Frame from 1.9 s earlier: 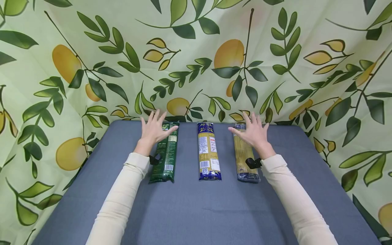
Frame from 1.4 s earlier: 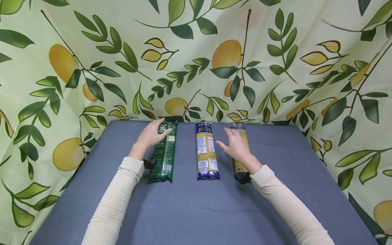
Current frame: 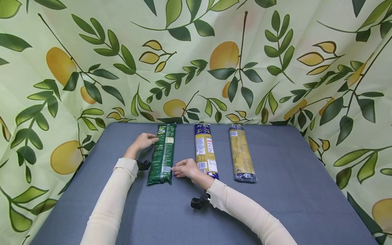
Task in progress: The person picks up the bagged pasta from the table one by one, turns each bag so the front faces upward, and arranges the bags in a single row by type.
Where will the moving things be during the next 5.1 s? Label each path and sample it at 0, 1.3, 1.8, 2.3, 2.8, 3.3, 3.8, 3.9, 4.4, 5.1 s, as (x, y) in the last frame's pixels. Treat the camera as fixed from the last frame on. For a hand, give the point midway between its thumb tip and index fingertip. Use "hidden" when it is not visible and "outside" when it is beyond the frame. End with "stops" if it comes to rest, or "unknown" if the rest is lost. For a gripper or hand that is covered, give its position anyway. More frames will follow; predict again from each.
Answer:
green pasta bag with red front label: (162, 153) (163, 153) (164, 152) (165, 152) (166, 150) (167, 149) (169, 149) (169, 149) (170, 149) (172, 149)
left hand: (157, 137) (158, 139) (161, 137) (162, 135) (165, 134) (165, 132) stops

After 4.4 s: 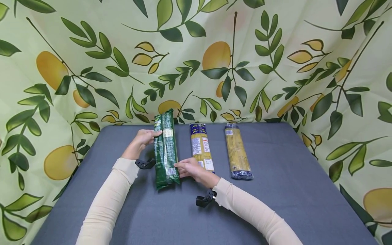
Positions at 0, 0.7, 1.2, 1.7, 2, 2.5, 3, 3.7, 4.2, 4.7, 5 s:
right hand: (174, 169) (176, 169) (174, 169) (175, 168) (176, 164) (174, 163) (173, 163) stops

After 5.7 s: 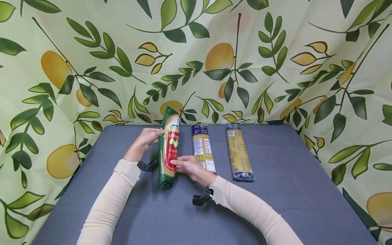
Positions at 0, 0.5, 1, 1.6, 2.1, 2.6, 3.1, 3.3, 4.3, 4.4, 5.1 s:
green pasta bag with red front label: (169, 148) (169, 149) (167, 147) (167, 151) (166, 152) (164, 154) (162, 156) stops
left hand: (165, 132) (167, 135) (165, 133) (164, 137) (160, 138) (159, 140) (160, 143) (162, 144) (160, 144) (159, 142) (159, 139)

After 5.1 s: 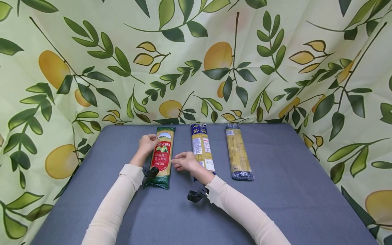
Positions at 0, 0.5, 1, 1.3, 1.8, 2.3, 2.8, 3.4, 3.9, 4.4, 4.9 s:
left hand: (158, 138) (167, 140) (177, 143) (182, 146) (189, 146) (191, 148) (191, 150) (190, 148) (195, 146) (200, 145) (200, 142)
right hand: (174, 161) (183, 160) (197, 160) (207, 160) (215, 163) (215, 165) (212, 165) (211, 162) (212, 161) stops

